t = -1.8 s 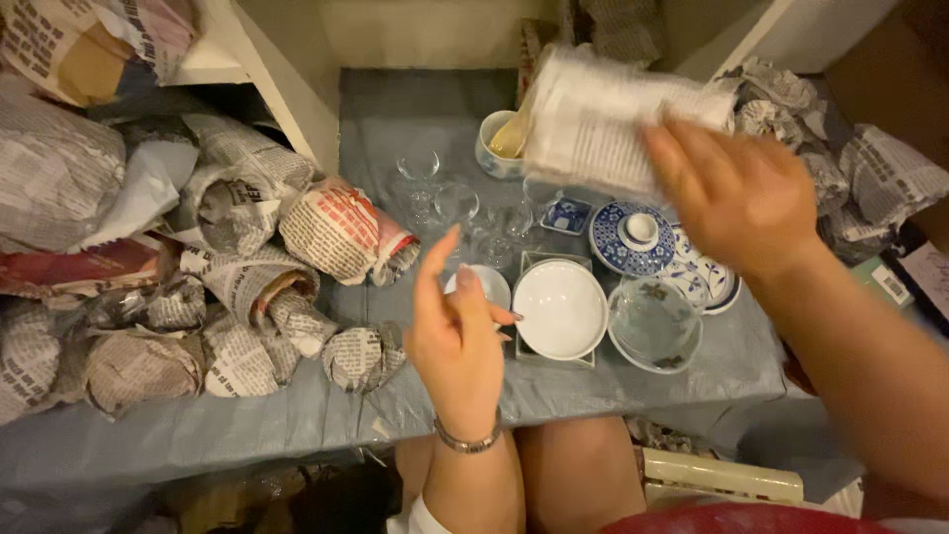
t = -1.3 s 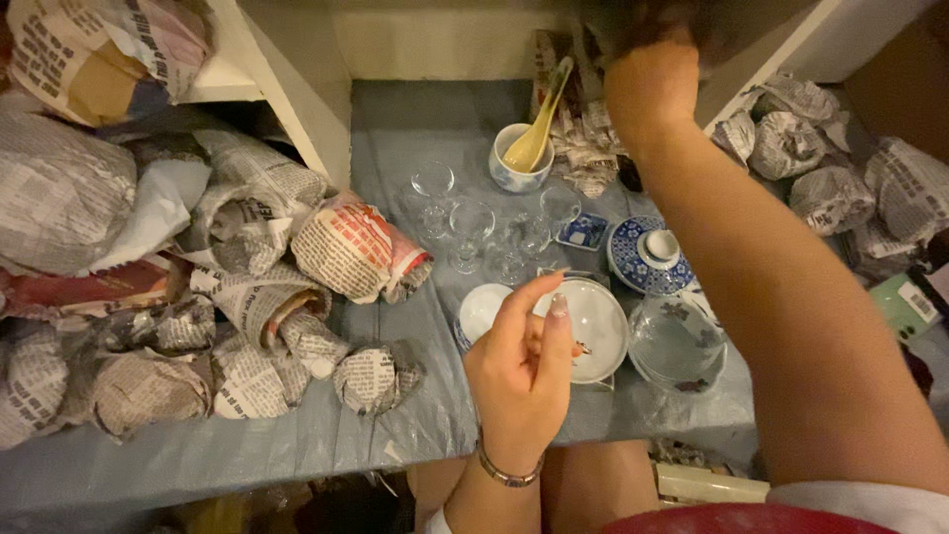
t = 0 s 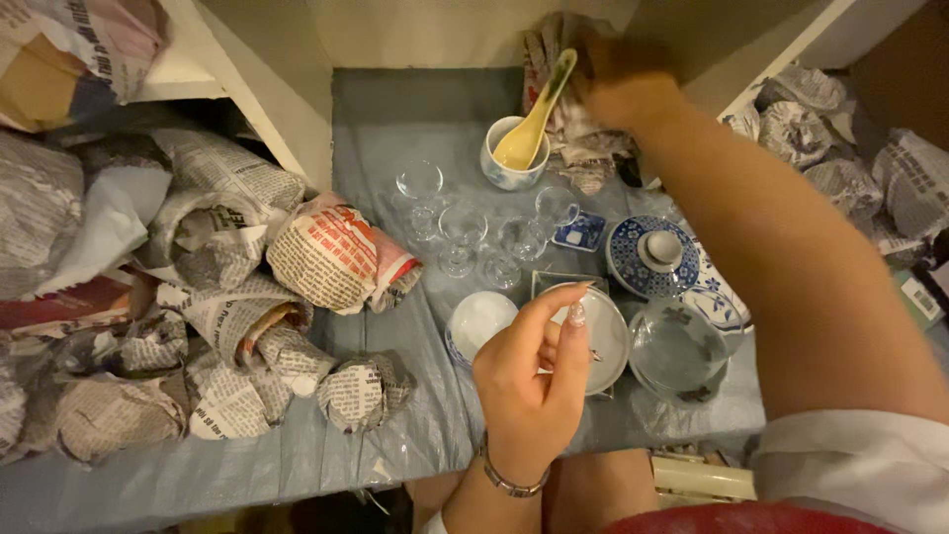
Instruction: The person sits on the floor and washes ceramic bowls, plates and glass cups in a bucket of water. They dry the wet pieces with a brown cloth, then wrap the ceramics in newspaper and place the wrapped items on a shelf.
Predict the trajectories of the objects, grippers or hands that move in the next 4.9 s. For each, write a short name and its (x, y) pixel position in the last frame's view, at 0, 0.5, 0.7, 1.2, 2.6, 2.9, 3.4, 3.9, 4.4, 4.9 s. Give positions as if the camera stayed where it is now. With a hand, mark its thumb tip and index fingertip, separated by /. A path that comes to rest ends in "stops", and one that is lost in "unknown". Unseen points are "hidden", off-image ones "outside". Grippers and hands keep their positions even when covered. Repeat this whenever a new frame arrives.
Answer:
folded newspaper sheet: (575, 59) (616, 131) stops
white plate with blue floral pattern: (715, 294) (715, 294) (715, 294) (715, 294) (715, 294) (715, 294) (715, 294) (719, 270) (738, 277) (725, 264)
left hand: (578, 317)/(580, 290) (606, 365)/(607, 339) (654, 403)/(661, 375) (686, 421)/(677, 378) (710, 478)/(682, 439) (687, 443)/(689, 387) (711, 468)/(704, 410) outside/(765, 472) (541, 422)/(536, 346) (560, 385)/(565, 334)
right hand: (576, 72)/(584, 49) (741, 219)/(751, 175) (850, 324)/(862, 289) (643, 415)/(706, 324) (767, 285)/(762, 241) (678, 364)/(701, 279) (733, 326)/(730, 287) (707, 329)/(693, 275) (746, 312)/(746, 290) (710, 315)/(709, 291)

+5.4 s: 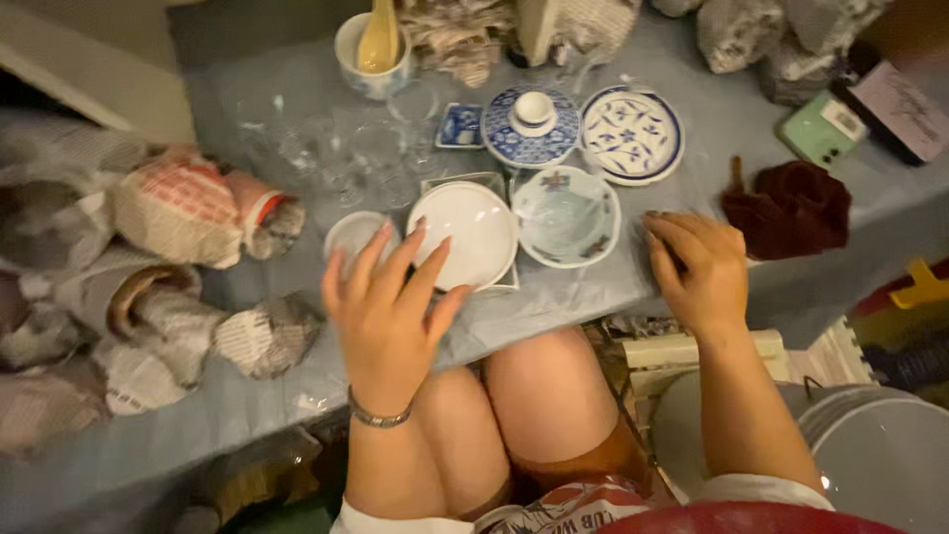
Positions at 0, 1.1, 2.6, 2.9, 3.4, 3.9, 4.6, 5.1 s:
clear glass cup: (572, 202) (572, 202) (572, 202) (572, 202) (572, 202) (572, 202) (921, 394) hidden
newspaper-wrapped bundle: outside outside outside outside (714, 198) (672, 226) stops
left hand: (467, 289)/(445, 245) (628, 350)/(614, 342) (628, 338)/(605, 339) (628, 341)/(605, 338) (613, 338)/(618, 324) (611, 334)/(602, 331) (567, 325)/(572, 318) outside/(799, 524)
right hand: (658, 246)/(656, 228) (695, 56)/(693, 57) (608, 37)/outside outside (683, 231)/(741, 194) (665, 237)/(744, 165) outside (775, 438)/(770, 429)

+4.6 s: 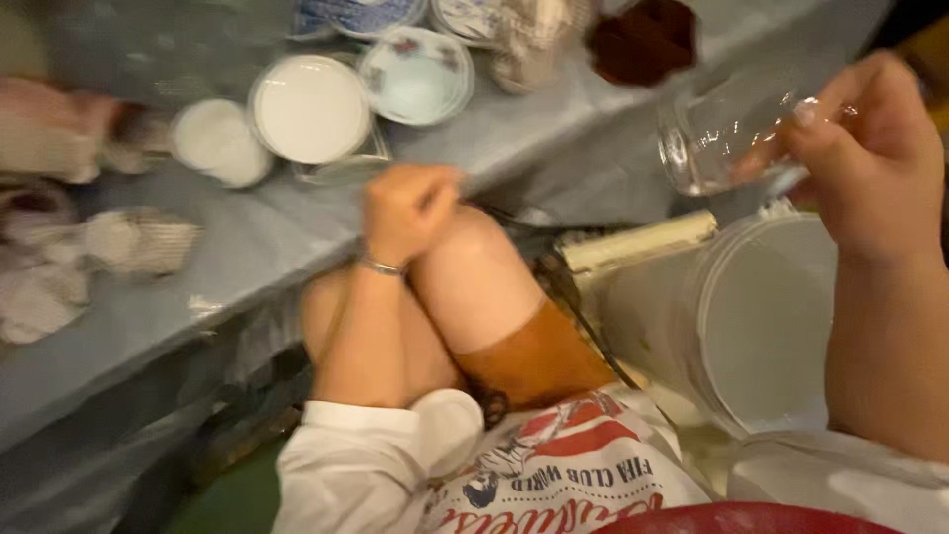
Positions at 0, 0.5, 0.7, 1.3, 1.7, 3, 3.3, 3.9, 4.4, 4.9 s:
clear glass cup: (734, 136) hidden hidden hidden (752, 293) (728, 280) (771, 306) (697, 307) (724, 294) (745, 305)
left hand: (450, 183)/(452, 176) (735, 351)/(718, 343) (714, 337)/(706, 335) (694, 341)/(685, 334) (682, 356)/(673, 349) (688, 343)/(679, 342) (683, 346)/(679, 341) (682, 358)/(669, 354) (709, 356)/(743, 288) (717, 356)/(745, 299)
right hand: (798, 123)/(820, 120) (707, 291)/(704, 286) (674, 288)/(674, 288) (679, 272)/(682, 276) (778, 250)/(763, 256) (736, 237)/(734, 247) (791, 249)/(785, 272) (674, 307)/(681, 309) (736, 259)/(734, 270) (749, 277)/(738, 292)

